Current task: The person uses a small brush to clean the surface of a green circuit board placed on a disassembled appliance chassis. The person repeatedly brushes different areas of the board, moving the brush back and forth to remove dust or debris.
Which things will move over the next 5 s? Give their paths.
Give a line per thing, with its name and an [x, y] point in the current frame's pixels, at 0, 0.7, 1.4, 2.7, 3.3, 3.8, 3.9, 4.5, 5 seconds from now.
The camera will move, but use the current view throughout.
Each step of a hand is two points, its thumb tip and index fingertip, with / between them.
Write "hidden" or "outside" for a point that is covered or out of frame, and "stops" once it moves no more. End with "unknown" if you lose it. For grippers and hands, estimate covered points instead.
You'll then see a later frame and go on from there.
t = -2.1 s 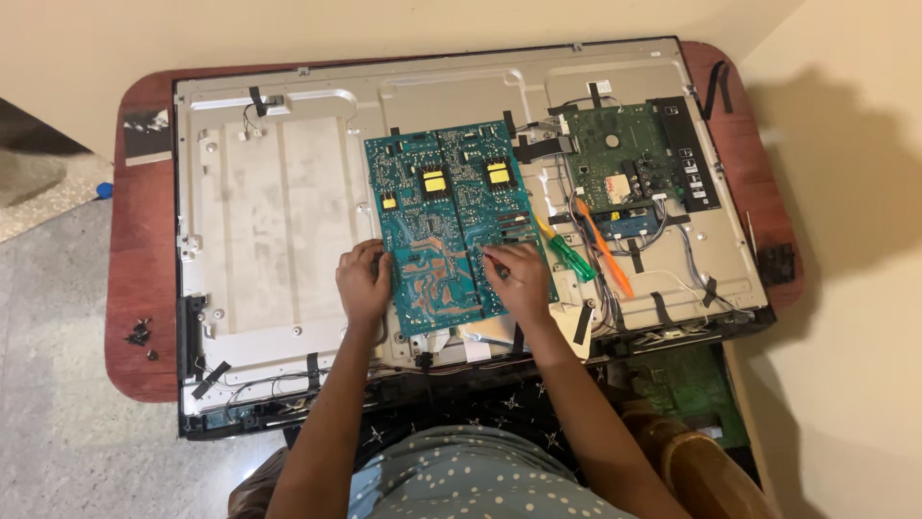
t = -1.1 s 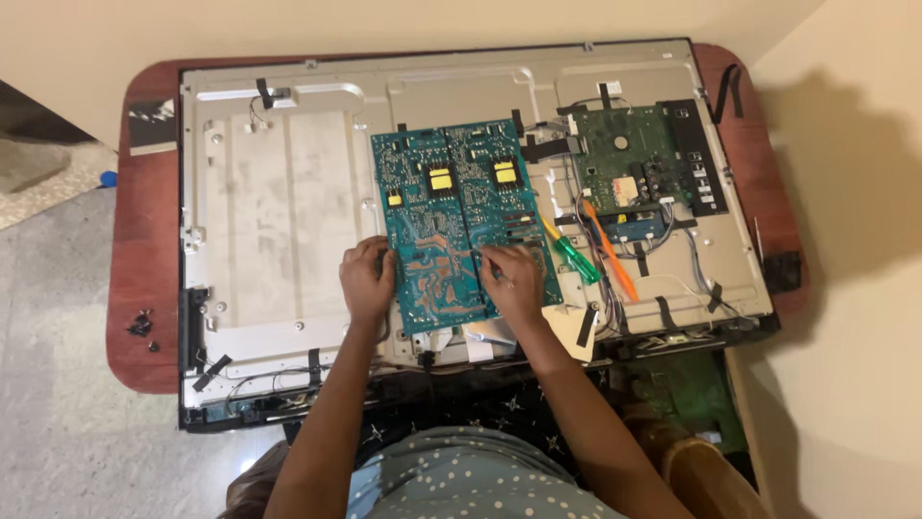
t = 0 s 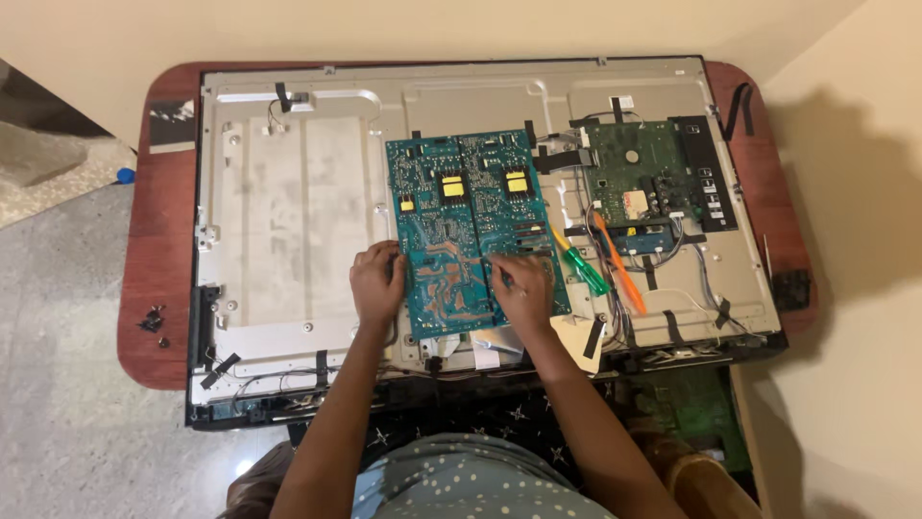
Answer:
thin metal hand tool: [506, 277] [508, 279] [510, 278] [512, 283] [512, 286] [509, 269] [514, 267] [529, 268] [525, 272]
right hand: [495, 266]/[490, 256] [496, 269]/[494, 259] [498, 265]/[496, 257] [496, 266]/[495, 257] [494, 266]/[493, 257] [492, 259]/[491, 252] [495, 257]/[493, 248] [513, 262]/[512, 252] [506, 272]/[507, 257]

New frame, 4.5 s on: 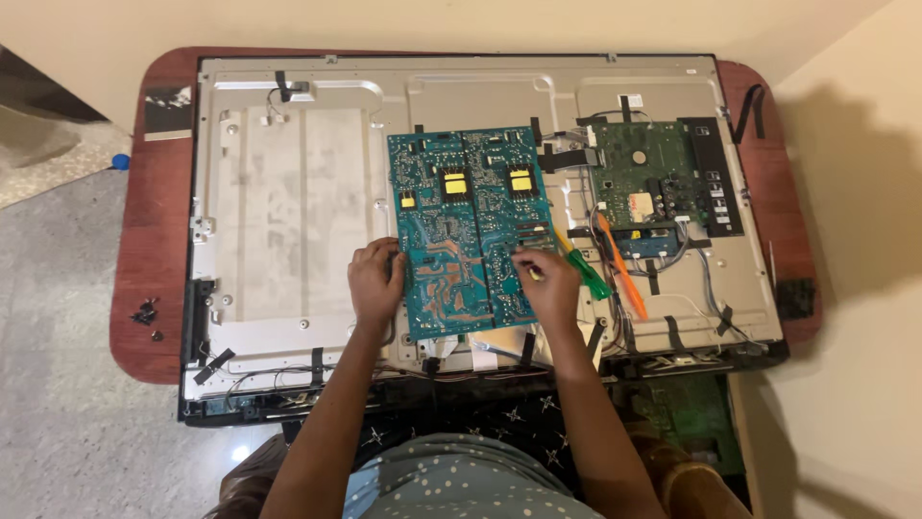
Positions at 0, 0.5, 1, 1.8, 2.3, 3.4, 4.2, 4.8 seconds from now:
thin metal hand tool: [532, 268] [527, 273] [531, 242] [529, 266] [522, 264] [517, 261] stops
right hand: [515, 262]/[515, 252] [508, 272]/[509, 256] [524, 241]/[524, 235] [514, 259]/[513, 250] [508, 256]/[507, 247] [506, 258]/[506, 247] stops

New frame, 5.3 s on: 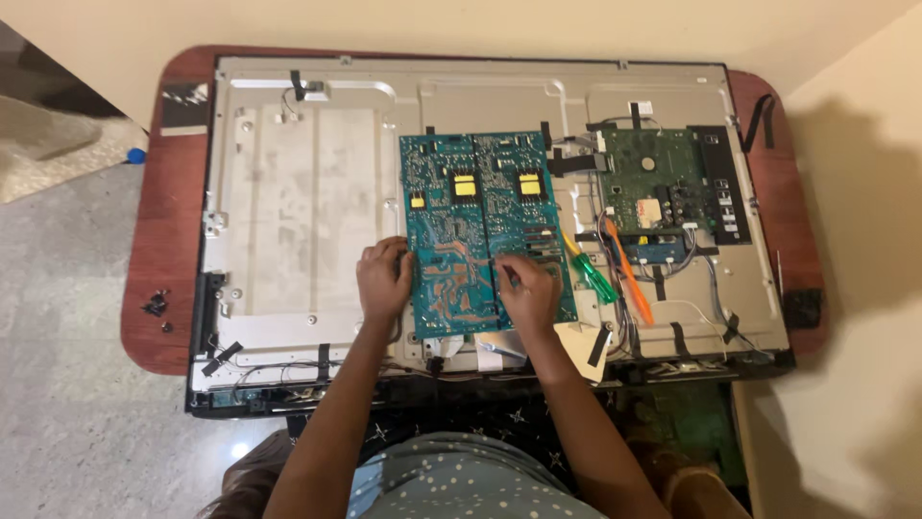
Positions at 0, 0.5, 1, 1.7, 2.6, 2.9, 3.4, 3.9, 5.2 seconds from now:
orange toothbrush: [627, 271] [627, 271] [627, 271] [627, 271] [627, 271] [627, 271] [628, 268] [630, 257] [491, 262]
thin metal hand tool: [513, 277] [515, 286] [513, 279] [518, 284] [499, 266] [467, 264] [400, 251] [399, 259] [398, 259]
left hand: [408, 254]/[407, 248] [408, 253]/[406, 246] [408, 254]/[406, 248] [408, 254]/[406, 248] [418, 250]/[410, 241] [463, 261]/[472, 264] [406, 260]/[406, 251] [403, 270]/[401, 260] [403, 269]/[403, 261]
right hand: [500, 265]/[500, 256] [499, 269]/[501, 261] [502, 276]/[502, 267] [502, 272]/[503, 264] [482, 252]/[483, 230] [489, 290]/[484, 247] [616, 286]/[621, 274] [631, 273]/[636, 268] [501, 280]/[490, 266]

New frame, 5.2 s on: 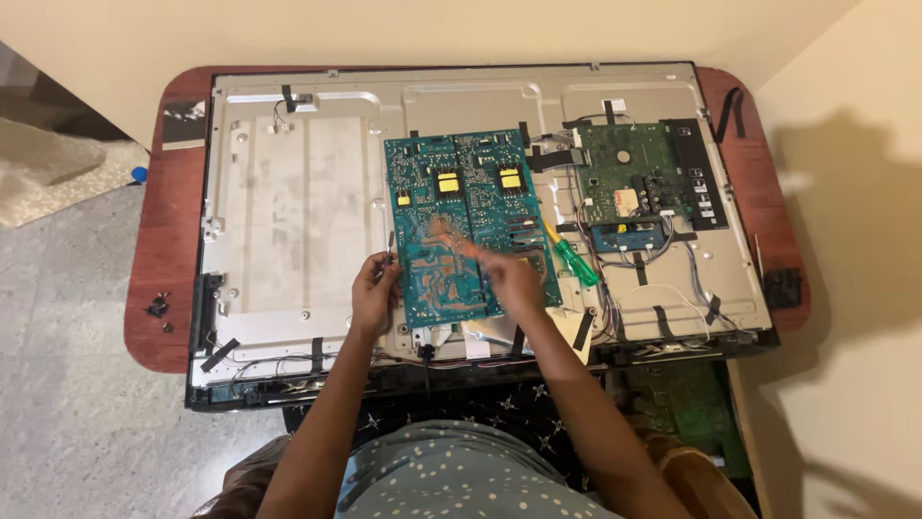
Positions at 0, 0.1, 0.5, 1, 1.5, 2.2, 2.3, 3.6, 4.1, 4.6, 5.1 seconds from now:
orange toothbrush: [478, 252] [472, 249] [449, 264] [420, 260] [501, 243] [440, 270] [475, 236] [450, 279] [468, 276] [493, 263] [478, 291]
right hand: [490, 271]/[479, 259] [475, 261]/[460, 249] [468, 263]/[452, 255] [441, 265]/[434, 256] [503, 263]/[499, 246] [467, 275]/[452, 257] [479, 258]/[466, 242] [482, 295]/[463, 276] [480, 290]/[466, 266] [503, 282]/[495, 259] [486, 320]/[476, 286]

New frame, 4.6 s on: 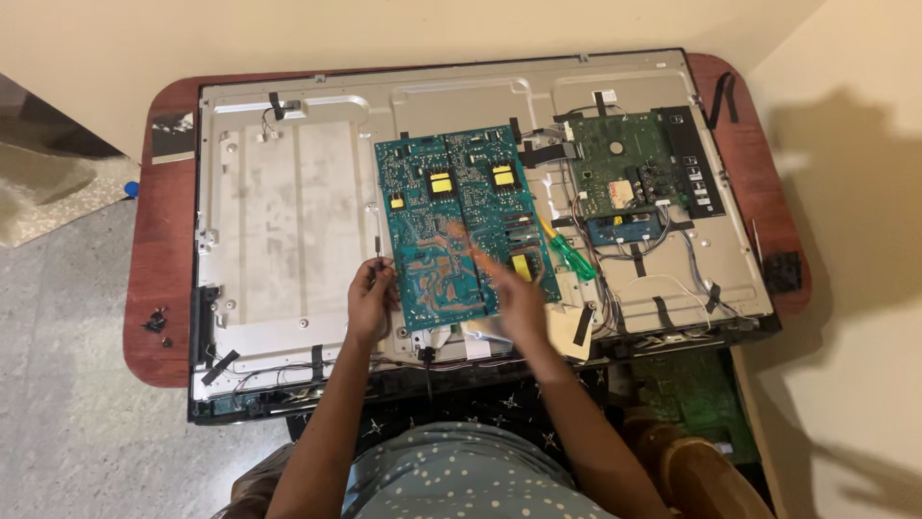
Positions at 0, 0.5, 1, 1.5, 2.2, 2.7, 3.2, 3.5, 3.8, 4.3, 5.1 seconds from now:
orange toothbrush: [487, 265] [472, 295] [447, 313] [444, 298] [524, 263] [520, 284] [498, 323] [520, 306] [540, 255] [544, 236] [529, 222]
right hand: [499, 283]/[489, 260] [483, 323]/[471, 288] [476, 335]/[464, 323] [473, 318]/[457, 300] [534, 289]/[522, 272] [534, 311]/[519, 290] [527, 332]/[513, 320] [546, 331]/[535, 310] [549, 283]/[539, 259] [549, 260]/[539, 234] [536, 243]/[528, 224]

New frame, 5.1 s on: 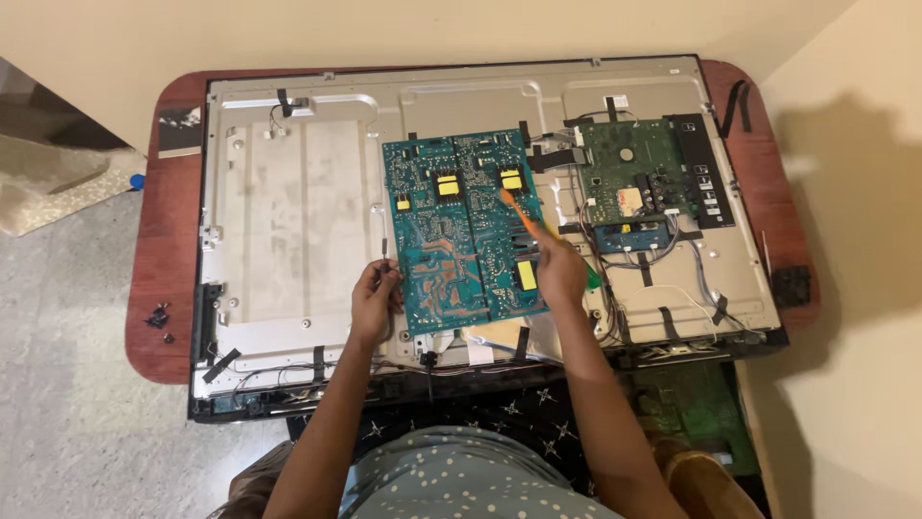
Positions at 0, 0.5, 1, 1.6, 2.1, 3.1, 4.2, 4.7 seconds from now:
orange toothbrush: [533, 228] [505, 195] [534, 179] [525, 167] [471, 169] [471, 184] [470, 185] [473, 193]
right hand: [540, 249]/[532, 229] [535, 213]/[515, 191] [542, 199]/[531, 177] [530, 179]/[526, 159] [477, 192]/[467, 166] [482, 201]/[464, 178] [483, 198]/[465, 176] [477, 213]/[469, 185]

